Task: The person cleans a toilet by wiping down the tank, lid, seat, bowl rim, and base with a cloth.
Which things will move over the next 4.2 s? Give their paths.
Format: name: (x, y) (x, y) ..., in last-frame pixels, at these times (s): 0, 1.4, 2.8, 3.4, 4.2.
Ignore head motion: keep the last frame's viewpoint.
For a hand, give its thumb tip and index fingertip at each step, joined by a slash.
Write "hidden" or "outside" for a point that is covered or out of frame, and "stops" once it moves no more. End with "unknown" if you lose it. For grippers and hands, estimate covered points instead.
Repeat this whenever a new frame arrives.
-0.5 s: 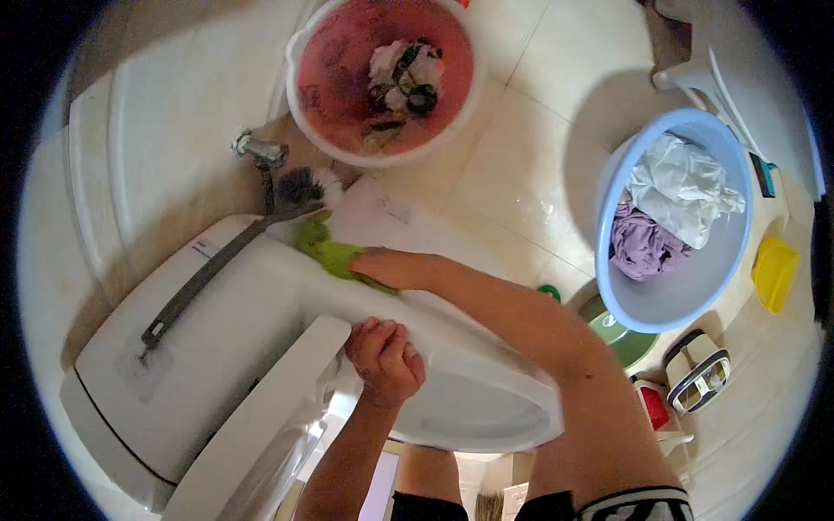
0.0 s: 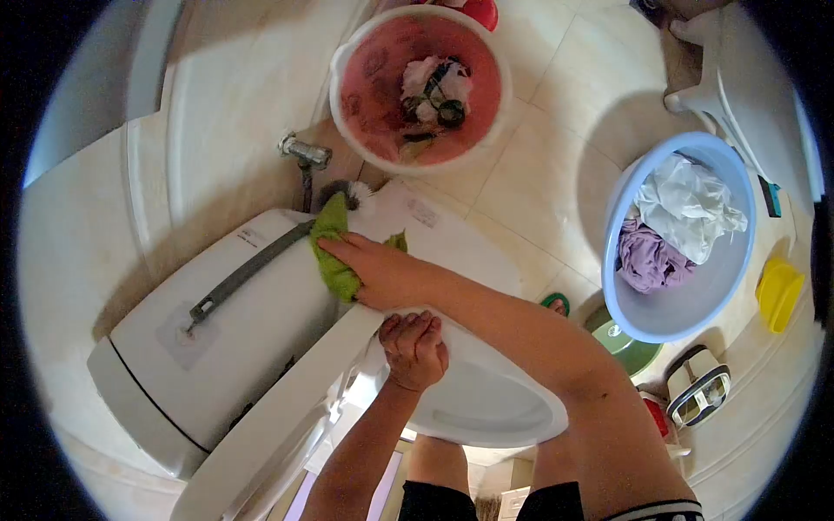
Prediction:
green cleaning cloth: (336, 247) (430, 211) (392, 245) (405, 259) (507, 316)
left hand: (435, 332)/(436, 321) (446, 340)/(449, 324) (464, 339)/(469, 328) (474, 340)/(476, 333) (477, 339)/(475, 331)
right hand: (356, 291)/(325, 241) (438, 222)/(431, 199) (412, 264)/(374, 244) (424, 274)/(384, 261) (512, 343)/(511, 311)

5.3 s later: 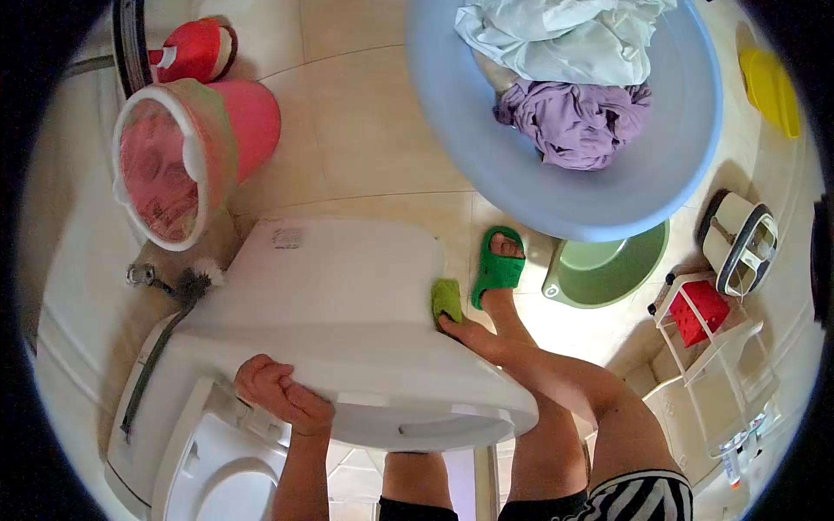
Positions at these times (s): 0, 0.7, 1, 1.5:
green cleaning cloth: (446, 301) (469, 324) (506, 331) (568, 481)
left hand: (292, 374)/(287, 367) (292, 373)/(288, 363) (295, 372)/(290, 360) (370, 434)/(359, 417)
right hand: (434, 312)/(439, 303) (464, 320)/(463, 317) (534, 329)/(508, 317) (588, 487)/(576, 462)

